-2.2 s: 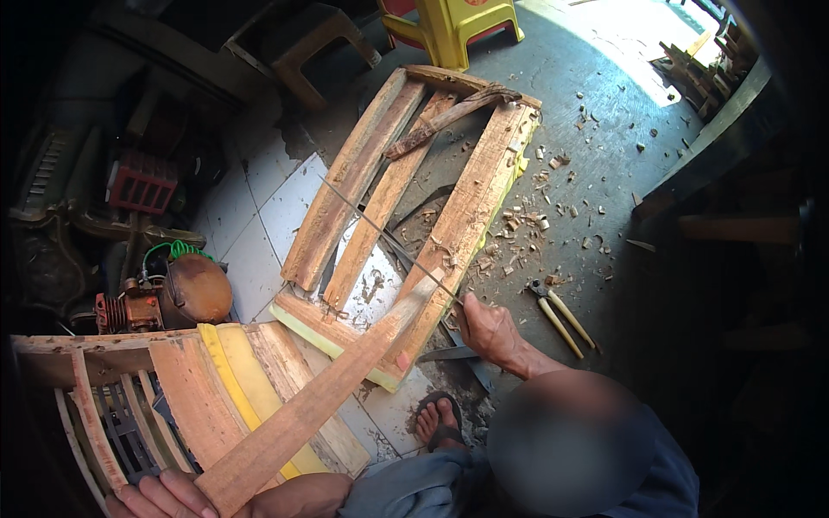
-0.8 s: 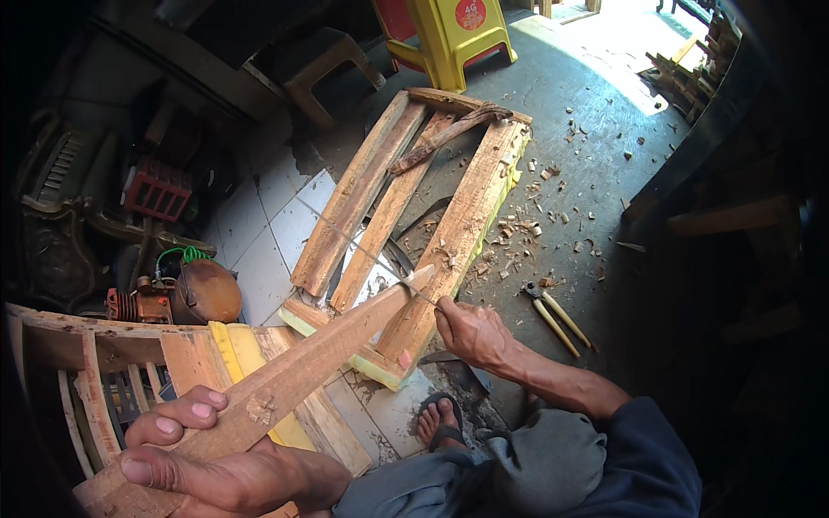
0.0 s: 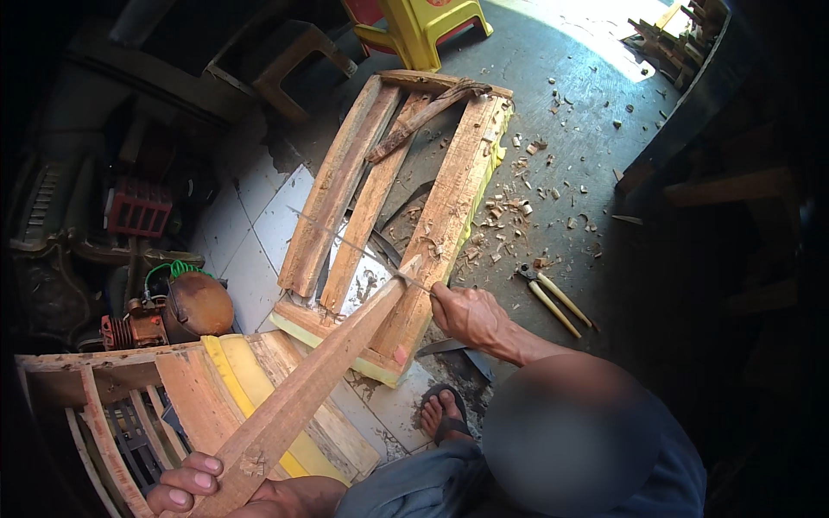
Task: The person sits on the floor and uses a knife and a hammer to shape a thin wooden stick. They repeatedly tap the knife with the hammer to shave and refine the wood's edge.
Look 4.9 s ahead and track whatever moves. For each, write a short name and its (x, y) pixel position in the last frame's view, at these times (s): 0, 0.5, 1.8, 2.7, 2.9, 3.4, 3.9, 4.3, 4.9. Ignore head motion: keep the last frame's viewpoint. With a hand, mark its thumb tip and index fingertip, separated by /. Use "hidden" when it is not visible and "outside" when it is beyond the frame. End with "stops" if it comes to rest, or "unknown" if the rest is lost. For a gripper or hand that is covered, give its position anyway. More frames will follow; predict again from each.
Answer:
tapered wooden stick: (304, 391) (303, 397) (306, 400) (306, 408) (304, 413) (302, 413) (302, 416) (300, 420) (273, 417)
machete with wooden handle: (395, 272) (342, 314) (413, 273) (409, 284) (410, 284) (407, 283) (403, 285) (397, 287) (475, 215)
left hand: outside/(147, 513) outside/(183, 517) outside outside outside outside outside outside (155, 509)/(185, 496)
right hand: (437, 304)/(446, 299) (419, 340)/(423, 330) (444, 308)/(450, 303) (461, 299)/(430, 325) (460, 302)/(430, 328) (459, 301)/(431, 328) (459, 306)/(431, 333) (457, 312)/(432, 340) (501, 255)/(509, 228)

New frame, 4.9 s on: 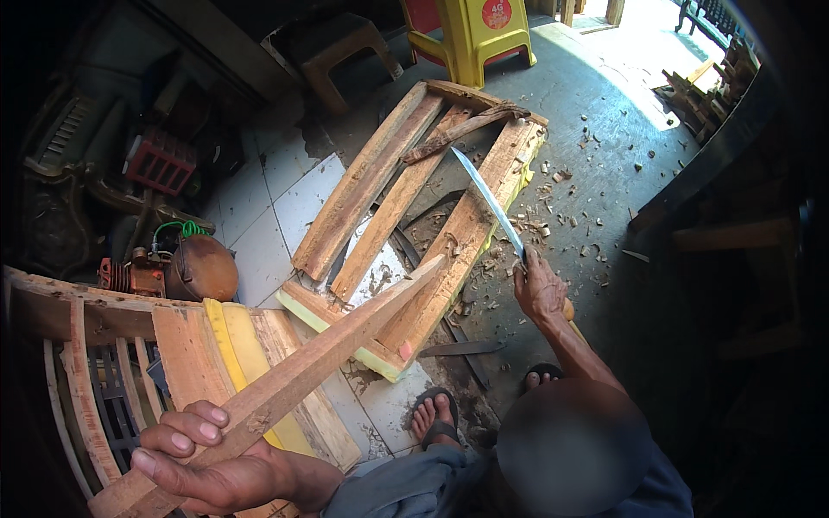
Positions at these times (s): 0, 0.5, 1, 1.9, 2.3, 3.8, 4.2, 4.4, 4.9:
tapered wooden stick: (295, 376) (281, 361) (284, 369) (281, 383) (276, 382) (278, 376) stops
yellow-handled pincers: (574, 329) (574, 329) (487, 322) (453, 321) (453, 322) (450, 308) stops
left hand: (133, 457)/(174, 449) (122, 420)/(122, 401) (120, 440)/(166, 436) (135, 454)/(181, 450) (129, 452)/(175, 444) (128, 440)/(173, 442) (117, 434)/(167, 431) (118, 437)/(166, 434) (124, 443)/(173, 439)
right hand: (517, 271)/(528, 247) (550, 332)/(554, 299) (480, 344)/(482, 333) (465, 329)/(474, 324) (462, 328)/(469, 320) (458, 316)/(471, 318) (455, 314)/(467, 316) (454, 317)/(472, 319) (459, 316)/(474, 313)

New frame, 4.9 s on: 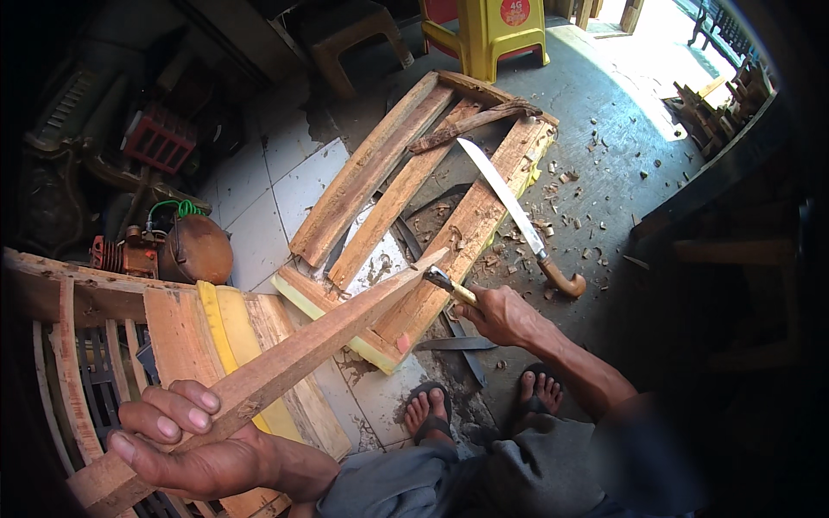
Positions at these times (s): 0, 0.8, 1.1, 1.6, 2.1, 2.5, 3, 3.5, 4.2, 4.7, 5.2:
tapered wooden stick: (281, 365) (277, 366) (279, 366) (278, 369) (276, 366) (259, 354) (244, 305) (241, 250) (251, 239) (240, 240) (233, 246)
yellow-handled pincers: (470, 299) (466, 301) (467, 298) (467, 295) (472, 292) (500, 258) (498, 235) (492, 224) (501, 225) (499, 221) (486, 219)
left hand: (112, 441)/(165, 437) (105, 429)/(158, 430) (108, 436)/(164, 435) (108, 442)/(168, 438) (108, 431)/(163, 432) (90, 403)/(145, 406) (73, 305)/(119, 330) (81, 214)/(112, 243) (87, 195)/(113, 223) (100, 193)/(119, 217) (103, 207)/(123, 229)
right hand: (461, 311)/(476, 308) (458, 306)/(470, 309) (458, 309)/(474, 306) (459, 301)/(478, 302) (473, 295)/(484, 289) (489, 267)/(487, 256) (479, 255)/(477, 239) (474, 242)/(467, 227) (475, 234)/(471, 221) (466, 232)/(454, 222) (455, 239)/(447, 229)

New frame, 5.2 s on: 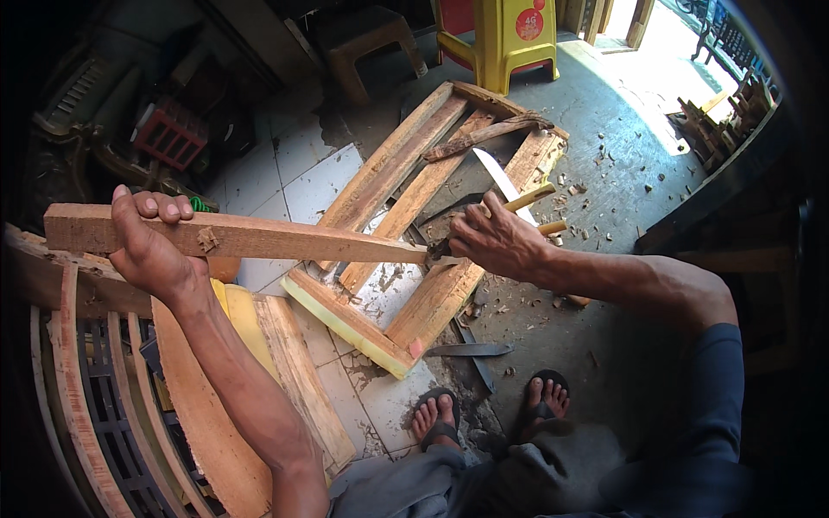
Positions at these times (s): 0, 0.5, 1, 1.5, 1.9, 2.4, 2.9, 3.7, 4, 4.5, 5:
tapered wooden stick: (259, 238) (261, 230) (260, 230) (268, 226) (267, 251) (267, 280) (266, 285) (274, 270) (267, 271) (270, 276) (266, 281)
yellow-handled pincers: (503, 227) (499, 220) (503, 211) (505, 254) (492, 304) (486, 322) (489, 320) (490, 327) (489, 324) (480, 333) (480, 328)
left hand: (122, 187)/(142, 212) (129, 179)/(145, 201) (131, 174)/(145, 192) (132, 168)/(147, 190) (119, 206)/(138, 224) (104, 265)/(128, 297) (106, 279)/(124, 305) (105, 252)/(127, 289) (102, 247)/(130, 283) (108, 260)/(134, 294) (110, 272)/(130, 300)
right hand: (472, 245)/(465, 235) (468, 240)/(455, 233) (465, 233)/(460, 220) (476, 254)/(478, 249) (490, 311)/(495, 303) (461, 308)/(465, 308) (460, 306)/(458, 298) (452, 295)/(455, 287) (453, 294)/(455, 285) (448, 309)/(445, 299) (445, 298)/(450, 297)

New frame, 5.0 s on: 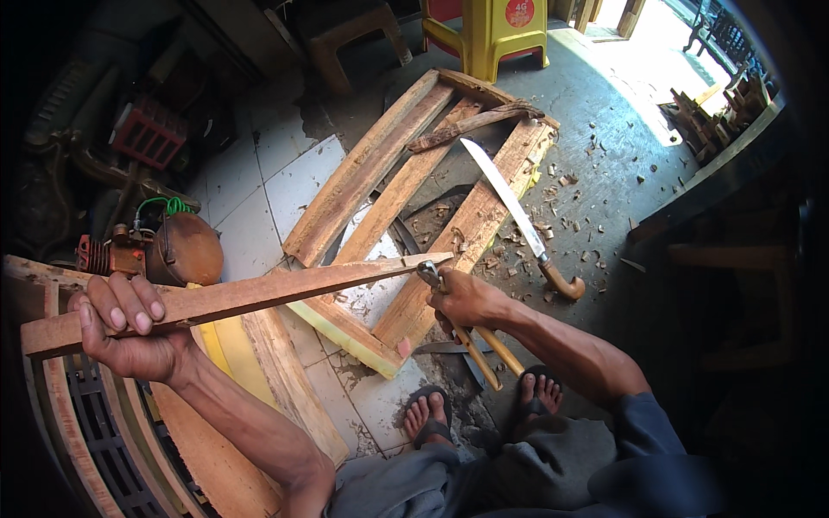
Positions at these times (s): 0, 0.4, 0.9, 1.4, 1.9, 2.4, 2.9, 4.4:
tapered wooden stick: (244, 295) (252, 288) (252, 288) (251, 295) (247, 297) (250, 298) (252, 299) (259, 279)
yellow-handled pincers: (470, 328) (470, 327) (466, 325) (477, 323) (476, 314) (476, 319) (472, 327) (491, 327)
left hand: (84, 300)/(106, 327) (80, 290)/(106, 320) (79, 289)/(110, 319) (87, 298)/(114, 328) (86, 303)/(116, 334) (88, 305)/(116, 334) (80, 310)/(109, 341) (87, 269)/(106, 295)
right hand: (434, 297)/(438, 295) (431, 294)/(441, 289) (432, 296)/(434, 296) (428, 291)/(441, 289) (433, 290)/(438, 284) (435, 296)/(440, 290) (431, 298)/(438, 301) (471, 325)/(469, 305)

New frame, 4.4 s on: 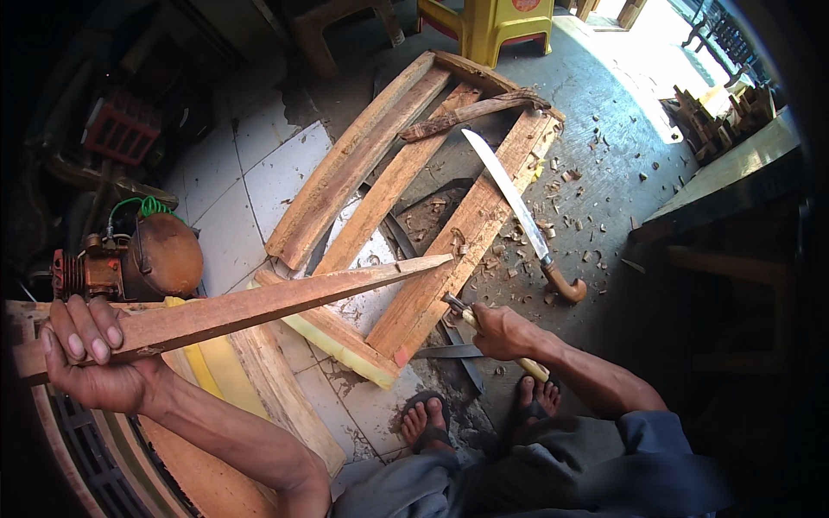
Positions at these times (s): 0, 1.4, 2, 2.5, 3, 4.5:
tapered wooden stick: (240, 310) (230, 317) (225, 325) (223, 332) (221, 328) (218, 324)
yellow-handled pincers: (492, 334) (462, 340) (467, 337) (464, 339) (466, 329) (473, 322)
right hand: (472, 333)/(469, 310) (445, 334)/(437, 318) (448, 329)/(443, 311) (437, 320)/(447, 304) (439, 309)/(449, 303) (447, 311)/(456, 298)

